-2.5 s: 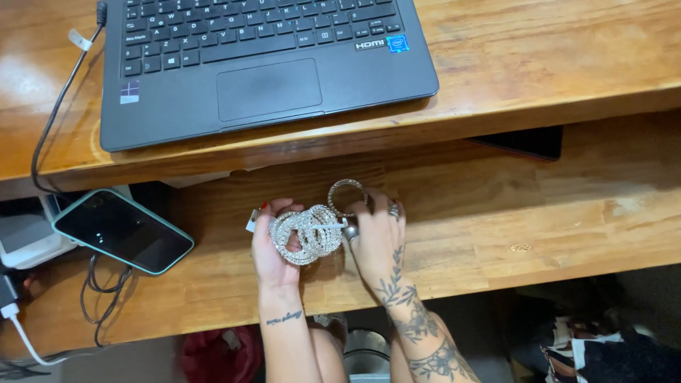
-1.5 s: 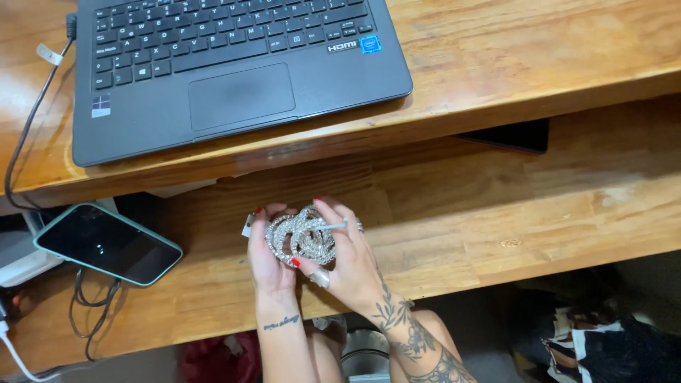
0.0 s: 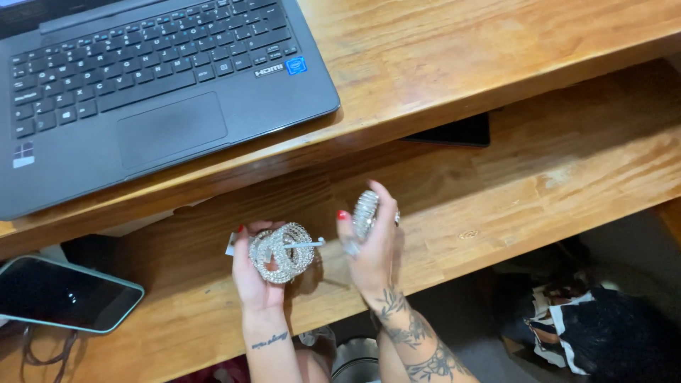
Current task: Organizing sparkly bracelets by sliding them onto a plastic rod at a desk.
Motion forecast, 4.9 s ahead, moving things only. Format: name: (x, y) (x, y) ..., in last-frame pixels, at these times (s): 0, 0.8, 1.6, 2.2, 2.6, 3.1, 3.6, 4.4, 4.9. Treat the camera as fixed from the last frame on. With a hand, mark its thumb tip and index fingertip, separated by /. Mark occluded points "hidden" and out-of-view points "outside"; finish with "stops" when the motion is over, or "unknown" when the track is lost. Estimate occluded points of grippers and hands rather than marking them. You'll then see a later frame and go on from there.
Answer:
white plastic hook rod: (289, 246) (272, 253) (261, 260) (261, 256) (250, 253) (271, 256) (273, 255) (270, 261) (281, 267)
sparkly rhinestone bracelet: (365, 215) (345, 216) stops
sparkly rhinestone bracelet: hidden (268, 261) (253, 265) (280, 271) (322, 217) (304, 221) stops
sparkly rhinestone bracelet: hidden hidden hidden hidden (255, 266) (267, 270) (318, 245) (324, 205) (324, 205)
sparkly rhinestone bracelet: hidden hidden hidden hidden hidden hidden (259, 268) (262, 269) (272, 260)
left hand: (241, 228)/(267, 225) (225, 235)/(246, 236) (215, 241)/(235, 240) (213, 241)/(234, 240) (206, 243)/(228, 238) (227, 237)/(249, 233) (227, 236)/(250, 234) (235, 235)/(260, 226) (239, 236)/(261, 229)
right hand: (341, 215)/(374, 181) (256, 289)/(255, 239) (242, 295)/(251, 239) (277, 292)/(304, 250) (314, 236)/(327, 205) (250, 298)/(252, 239) (307, 274)/(335, 217) (254, 293)/(256, 241) (259, 295)/(275, 234)

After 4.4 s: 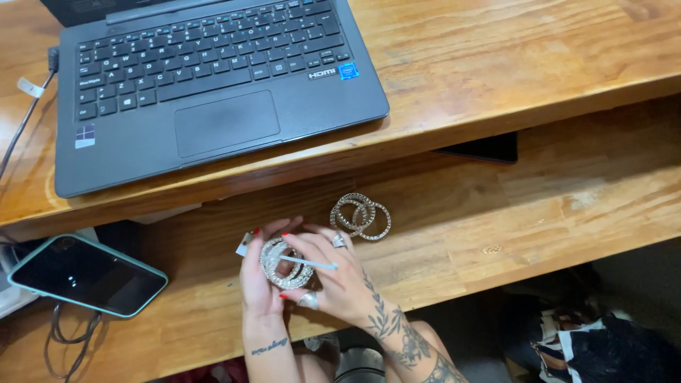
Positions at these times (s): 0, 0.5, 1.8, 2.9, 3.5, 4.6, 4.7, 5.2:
white plastic hook rod: (295, 260) (304, 266) (293, 257) (260, 246) (286, 265) (257, 262) (272, 258) (274, 255)
sparkly rhinestone bracelet: (291, 266) (306, 257) (338, 221) stops
sparkly rhinestone bracelet: hidden hidden (288, 262) (345, 219) hidden (359, 225) (384, 238) (327, 255)
sparkly rhinestone bracelet: hidden hidden (282, 262) (247, 264) (309, 261) (358, 218) (376, 233) (320, 237)
left hand: (263, 231)/(287, 224) (266, 232)/(288, 227) (266, 230)/(285, 228) (218, 241)/(238, 236) (257, 236)/(282, 230) (223, 239)/(249, 242) (229, 236)/(255, 239) (245, 231)/(272, 236)
right hand: (281, 289)/(287, 237) (288, 291)/(307, 232) (279, 289)/(278, 240) (332, 236)/(341, 196) (285, 280)/(303, 230) (340, 224)/(361, 195) (360, 244)/(393, 213) (306, 261)/(311, 235)

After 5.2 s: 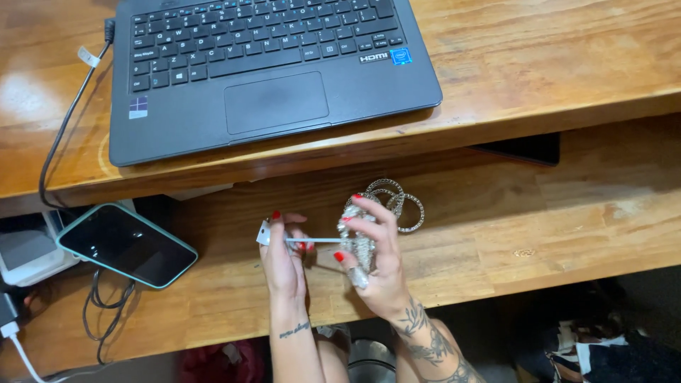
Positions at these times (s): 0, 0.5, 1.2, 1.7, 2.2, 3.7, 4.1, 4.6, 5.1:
sparkly rhinestone bracelet: (365, 213) (365, 213) (365, 213) (367, 205) (332, 225) hidden hidden hidden hidden
sparkly rhinestone bracelet: (385, 197) (385, 197) (385, 197) (385, 197) (385, 197) (337, 230) (299, 252) (301, 250) hidden
sparkly rhinestone bracelet: (381, 210) (381, 210) (381, 210) (381, 210) (381, 210) (381, 210) (382, 216) (393, 213) (313, 242)
sparkly rhinestone bracelet: (362, 245) (348, 260) (315, 248) (298, 243) (300, 245) hidden hidden hidden hidden
sparkly rhinestone bracelet: (355, 226) (311, 241) (309, 247) (293, 244) (293, 243) hidden hidden hidden hidden
left hand: (276, 214)/(302, 222) (285, 214)/(314, 214) (278, 216)/(306, 218) (256, 219)/(283, 216) (262, 219)/(291, 214) (260, 221)/(284, 219) (254, 221)/(280, 218) (255, 220)/(282, 216) (258, 218)/(286, 215)
right hand: (340, 249)/(347, 223) (338, 250)/(323, 238) (356, 270)/(378, 218) (359, 223)/(357, 201) (335, 253)/(336, 231) (329, 264)/(342, 251) (353, 229)/(365, 208) (386, 223)/(404, 198) (357, 225)/(374, 190)

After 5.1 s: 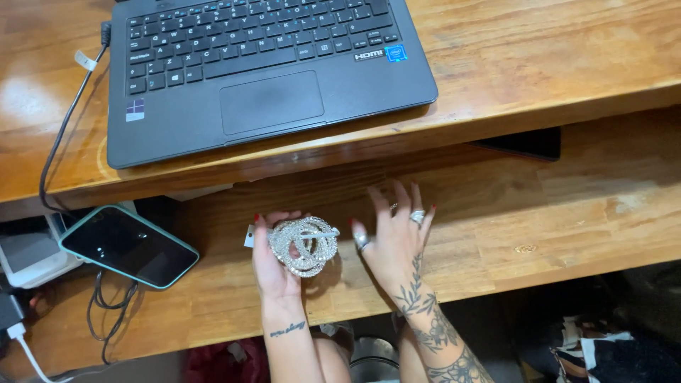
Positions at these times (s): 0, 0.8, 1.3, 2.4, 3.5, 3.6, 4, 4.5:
white plastic hook rod: (300, 235) (323, 240) (308, 228) (316, 229) (322, 240) (312, 240) (317, 236) (312, 241)
sparkly rhinestone bracelet: hidden (336, 241) (319, 234) (380, 209) stops
sparkly rhinestone bracelet: hidden hidden hidden hidden (324, 248) (319, 247) (324, 245) (357, 256)
sparkly rhinestone bracelet: (312, 240) hidden hidden (325, 235) (423, 237) (403, 214) stops
left hand: (257, 217)/(285, 214) (268, 214)/(298, 214) (261, 217)/(283, 219) (277, 216)/(298, 213) (283, 214)/(304, 223) (279, 215)/(298, 222) (287, 212)/(304, 218) (289, 215)/(306, 222)
right hand: (355, 223)/(372, 188) (375, 254)/(423, 198) (302, 248)/(318, 209) (360, 228)/(379, 190) (403, 250)/(429, 223) (385, 214)/(391, 196) (335, 272)/(339, 210) (330, 274)/(348, 227)

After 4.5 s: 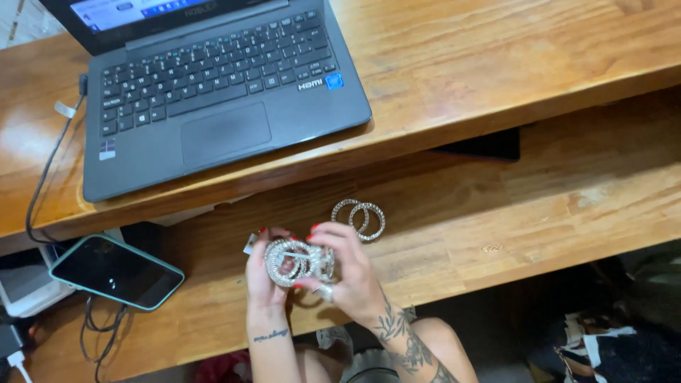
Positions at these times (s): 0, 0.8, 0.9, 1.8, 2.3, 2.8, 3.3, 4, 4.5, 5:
white plastic hook rod: (291, 253) (291, 250) (299, 252) (278, 245) (294, 242) (296, 242) (303, 239) (284, 246) (267, 246) (281, 242)
sparkly rhinestone bracelet: (322, 264) (360, 232) stops
sparkly rhinestone bracelet: hidden hidden hidden (283, 263) (294, 257) (296, 256) (301, 253) (300, 247) (340, 210) (315, 197)
sparkly rhinestone bracelet: hidden hidden hidden (277, 258) (288, 255) (291, 254) (295, 252) (272, 259) (255, 263) (271, 259)
left hand: (267, 230)/(283, 235) (272, 231)/(282, 235) (277, 229)/(286, 232) (255, 232)/(272, 232) (270, 229)/(284, 231) (271, 229)/(286, 231) (274, 227)/(292, 230) (251, 232)/(272, 232) (228, 242)/(250, 236) (245, 234)/(270, 227)
right hand: (297, 282)/(312, 238) (290, 287)/(295, 231) (293, 285)/(294, 236) (337, 235)/(343, 206) (295, 276)/(295, 252) (295, 277)/(296, 257) (297, 275)/(301, 263) (306, 257)/(317, 261) (338, 228)/(343, 223) (274, 276)/(274, 272)

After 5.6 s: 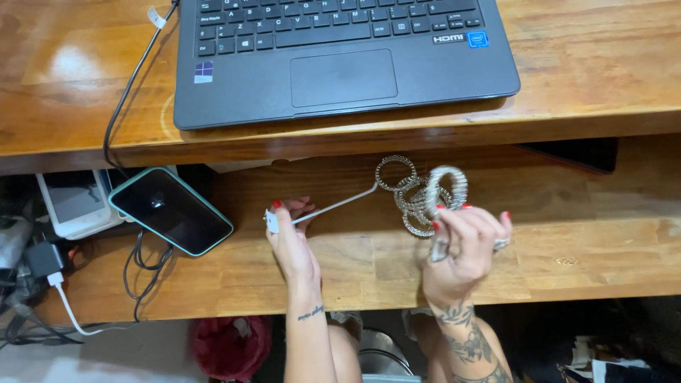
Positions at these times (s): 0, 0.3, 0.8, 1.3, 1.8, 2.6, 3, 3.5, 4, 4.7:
white plastic hook rod: (325, 210) (319, 208) (324, 212) (335, 218) (338, 217) (341, 218) (340, 219) (350, 222) (361, 221) (389, 229)
sparkly rhinestone bracelet: hidden hidden hidden hidden hidden hidden (418, 200) (388, 225) (362, 232) hidden
sparkly rhinestone bracelet: (422, 218) (422, 218) (422, 218) (422, 218) (422, 218) (422, 218) (422, 218) (422, 218) (432, 219) (417, 231)
sparkly rhinestone bracelet: (396, 173) (396, 173) (388, 186) (356, 213) (323, 230) (327, 230) (327, 232) (342, 232) hidden hidden
sparkly rhinestone bracelet: (447, 193) (425, 192) (427, 195) (428, 198) (424, 195) (332, 231) (332, 233) (346, 232) hidden hidden
left hand: (275, 203)/(300, 205) (271, 203)/(298, 207) (276, 202)/(301, 208) (297, 197)/(322, 194) (288, 199)/(320, 193) (293, 199)/(324, 195) (291, 200)/(321, 199) (310, 200)/(337, 199) (323, 195)/(349, 195) (348, 193)/(375, 197)
right hand: (436, 212)/(440, 207) (410, 213)/(419, 197) (383, 201)/(390, 200) (354, 238)/(362, 231) (412, 209)/(415, 190) (395, 219)/(398, 208) (409, 216)/(416, 208) (378, 253)/(389, 242) (407, 226)/(414, 197) (388, 240)/(480, 195)

